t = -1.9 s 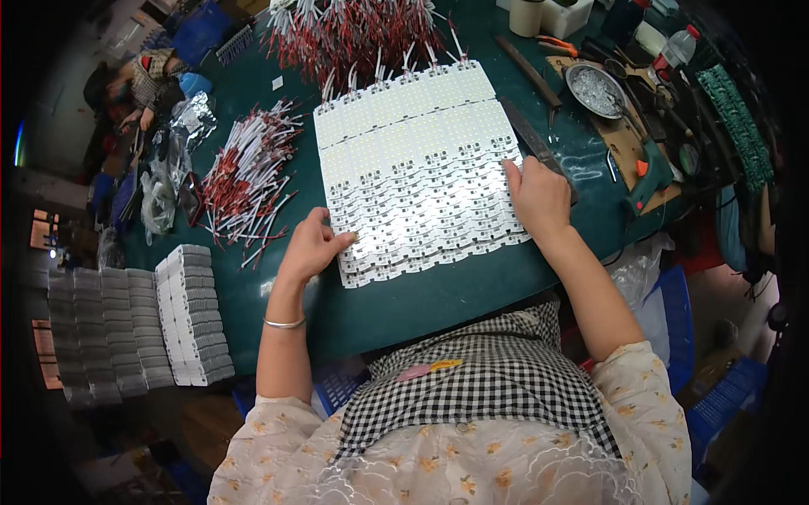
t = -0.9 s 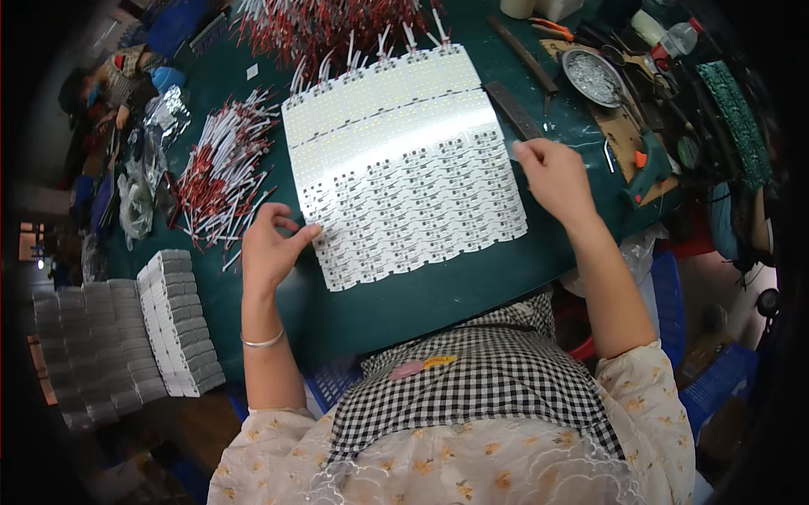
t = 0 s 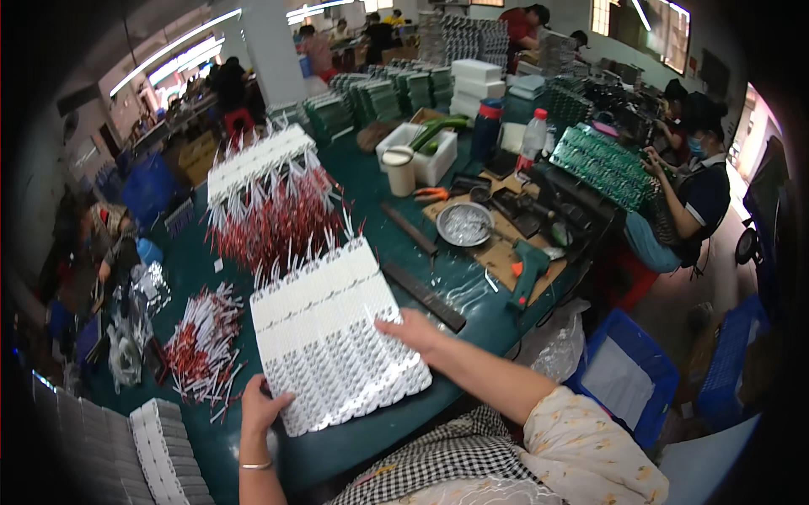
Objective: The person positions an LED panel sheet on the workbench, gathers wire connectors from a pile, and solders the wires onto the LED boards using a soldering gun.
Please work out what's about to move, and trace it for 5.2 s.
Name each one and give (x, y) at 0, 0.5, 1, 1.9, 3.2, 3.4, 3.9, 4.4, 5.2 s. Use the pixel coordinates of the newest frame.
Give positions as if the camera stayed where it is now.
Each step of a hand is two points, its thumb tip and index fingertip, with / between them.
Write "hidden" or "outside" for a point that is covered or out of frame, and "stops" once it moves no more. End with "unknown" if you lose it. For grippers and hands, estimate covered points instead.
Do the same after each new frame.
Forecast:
stack of white LED panel sheets: (339, 338) (354, 343) (384, 345) (405, 338) stops
green soldering gun: (531, 268) (531, 268) (531, 268) (610, 202) (630, 266) (629, 262) (599, 276) (543, 297) (471, 253)
narrow dark metal bar: (410, 229) (410, 229) (410, 229) (410, 229) (406, 202) (385, 192) (416, 320) stops
left hand: (288, 398)/(272, 382) (277, 321)/(282, 319) (331, 296)/(329, 299) (366, 286)/(355, 286) (386, 210)/(385, 204) (372, 206)/(370, 196) (409, 326)/(412, 320) (339, 379)/(336, 360) (255, 357)/(239, 350)
right hand: (374, 324)/(375, 323) (403, 380)/(408, 364) (513, 329)/(515, 329) (588, 227)/(602, 214) (604, 283)/(616, 263) (604, 280)/(615, 260) (569, 296)/(580, 270) (515, 333)/(531, 291) (471, 292)/(482, 251)

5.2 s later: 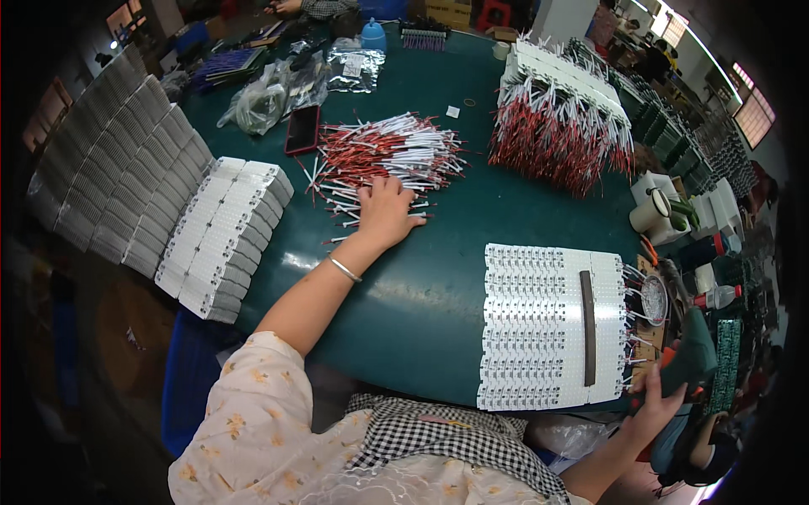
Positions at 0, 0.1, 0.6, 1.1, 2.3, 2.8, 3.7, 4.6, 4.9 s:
green soldering gun: (693, 353) (682, 351) (681, 350) (672, 350) (655, 345) (649, 337) (663, 346) (678, 335) (673, 337)
handful of red and white wires: hidden (414, 213) (449, 201) (392, 208) (412, 181) (414, 220) (423, 164) (292, 164) (305, 164)
left hand: (422, 221)/(410, 201) (427, 222)/(418, 208) (453, 209)/(455, 194) (398, 212)/(394, 209) (420, 190)/(411, 187) (415, 234)/(409, 221) (444, 172)/(444, 175) (299, 169)/(295, 167) (311, 169)/(302, 167)
right hand: (656, 366)/(678, 347) (643, 367)/(663, 350) (646, 366)/(664, 348) (635, 369)/(654, 350) (619, 365)/(637, 343) (612, 361)/(629, 336) (627, 365)/(644, 342) (651, 354)/(662, 342) (642, 356)/(655, 339)

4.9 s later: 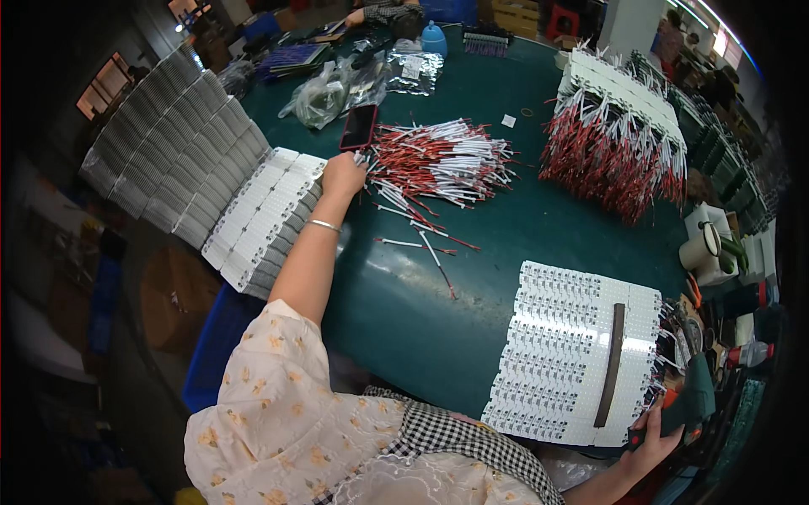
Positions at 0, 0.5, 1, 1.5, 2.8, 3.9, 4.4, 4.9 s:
green soldering gun: (694, 391) (691, 398) (687, 400) (686, 402) (671, 381) (592, 337) (587, 334) (584, 333)
handful of red and white wires: (359, 160) (360, 163) (367, 180) (364, 178) (449, 251) (482, 269) stops
left hand: (363, 166)/(356, 163) (351, 176)/(351, 167) (367, 197)/(364, 184) (360, 188)/(365, 176) (465, 254)/(467, 243) (490, 271)/(517, 269) stops
right hand: (658, 406)/(676, 391) (657, 411)/(673, 398) (654, 411)/(665, 404) (652, 412)/(671, 397) (621, 413)/(648, 374) (554, 363)/(569, 341) (548, 360)/(560, 339) (545, 358)/(556, 343)

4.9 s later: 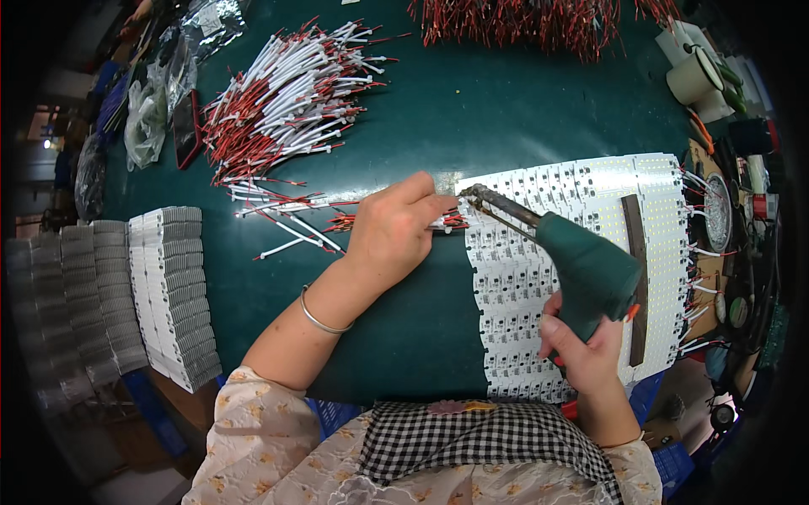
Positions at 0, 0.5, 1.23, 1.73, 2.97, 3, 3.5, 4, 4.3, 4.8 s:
green soldering gun: (589, 265) (624, 271) (595, 280) (584, 291) (657, 269) (655, 269) (619, 270) (614, 269) (607, 269) (598, 268)
handful of red and white wires: (402, 221) (399, 217) (395, 214) (399, 216) (426, 208) (429, 209) (422, 221) stops
left hand: (414, 217)/(452, 200) (411, 211)/(452, 199) (414, 214)/(452, 207) (416, 217)/(452, 208) (437, 207)/(463, 190) (434, 207)/(463, 191) (433, 214)/(468, 199) stops
right hand: (542, 324)/(552, 289) (576, 329)/(588, 280) (549, 338)/(556, 301) (538, 344)/(548, 313) (611, 333)/(617, 277) (606, 334)/(616, 276) (574, 324)/(586, 275) (570, 325)/(583, 276) (563, 326)/(576, 283) (558, 323)/(567, 285)

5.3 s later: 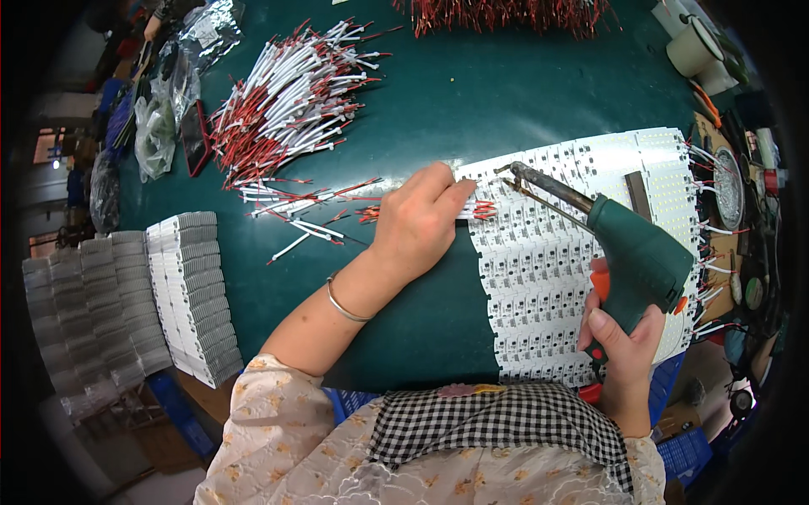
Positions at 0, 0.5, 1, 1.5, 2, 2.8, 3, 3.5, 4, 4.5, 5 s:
green soldering gun: (638, 252) (615, 268) (593, 282) (753, 257) (693, 245) (653, 245) (646, 247) (628, 247) (615, 250) (654, 261) (624, 269)
handful of red and white wires: (427, 212) (422, 204) (425, 206) (428, 207) (441, 191) (443, 205) (445, 210) (443, 208) (445, 207) (447, 204) (442, 201)
left hand: (438, 201)/(469, 184) (433, 198)/(466, 190) (436, 197)/(467, 191) (439, 198)/(467, 191) (447, 189)/(473, 174) (445, 192)/(479, 182) (448, 197)/(483, 181) (448, 195)/(478, 182) (447, 194)/(479, 180) (443, 190)/(480, 175) (451, 187)/(482, 186)
right hand: (594, 310)/(605, 261) (571, 322)/(582, 280) (551, 329)/(558, 310) (705, 328)/(713, 252) (648, 316)/(656, 251) (610, 305)/(615, 251) (600, 309)/(608, 257) (583, 305)/(593, 257) (572, 307)/(586, 266) (601, 317)/(617, 264) (580, 323)/(594, 279)

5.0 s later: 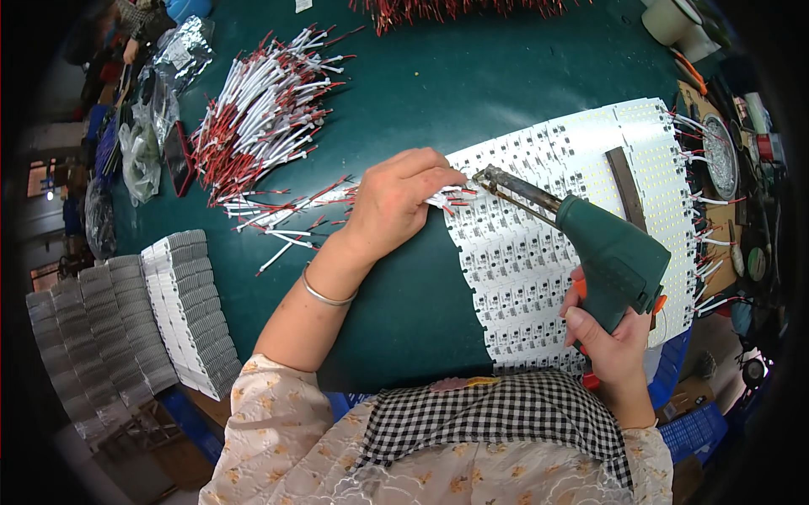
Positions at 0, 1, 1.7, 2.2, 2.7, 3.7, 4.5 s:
green soldering gun: (613, 252) (634, 251) (689, 232) (656, 230) (638, 234) (651, 229) (631, 256)
left hand: (428, 183)/(458, 179) (424, 190)/(461, 179) (423, 173)/(458, 155) (429, 183)/(465, 166) (434, 183)/(467, 170) stops
right hand: (570, 313)/(582, 265) (580, 309)/(591, 265) (641, 291)/(652, 229) (610, 290)/(621, 236) (590, 298)/(600, 244) (596, 291)/(608, 241) (584, 311)/(595, 265)

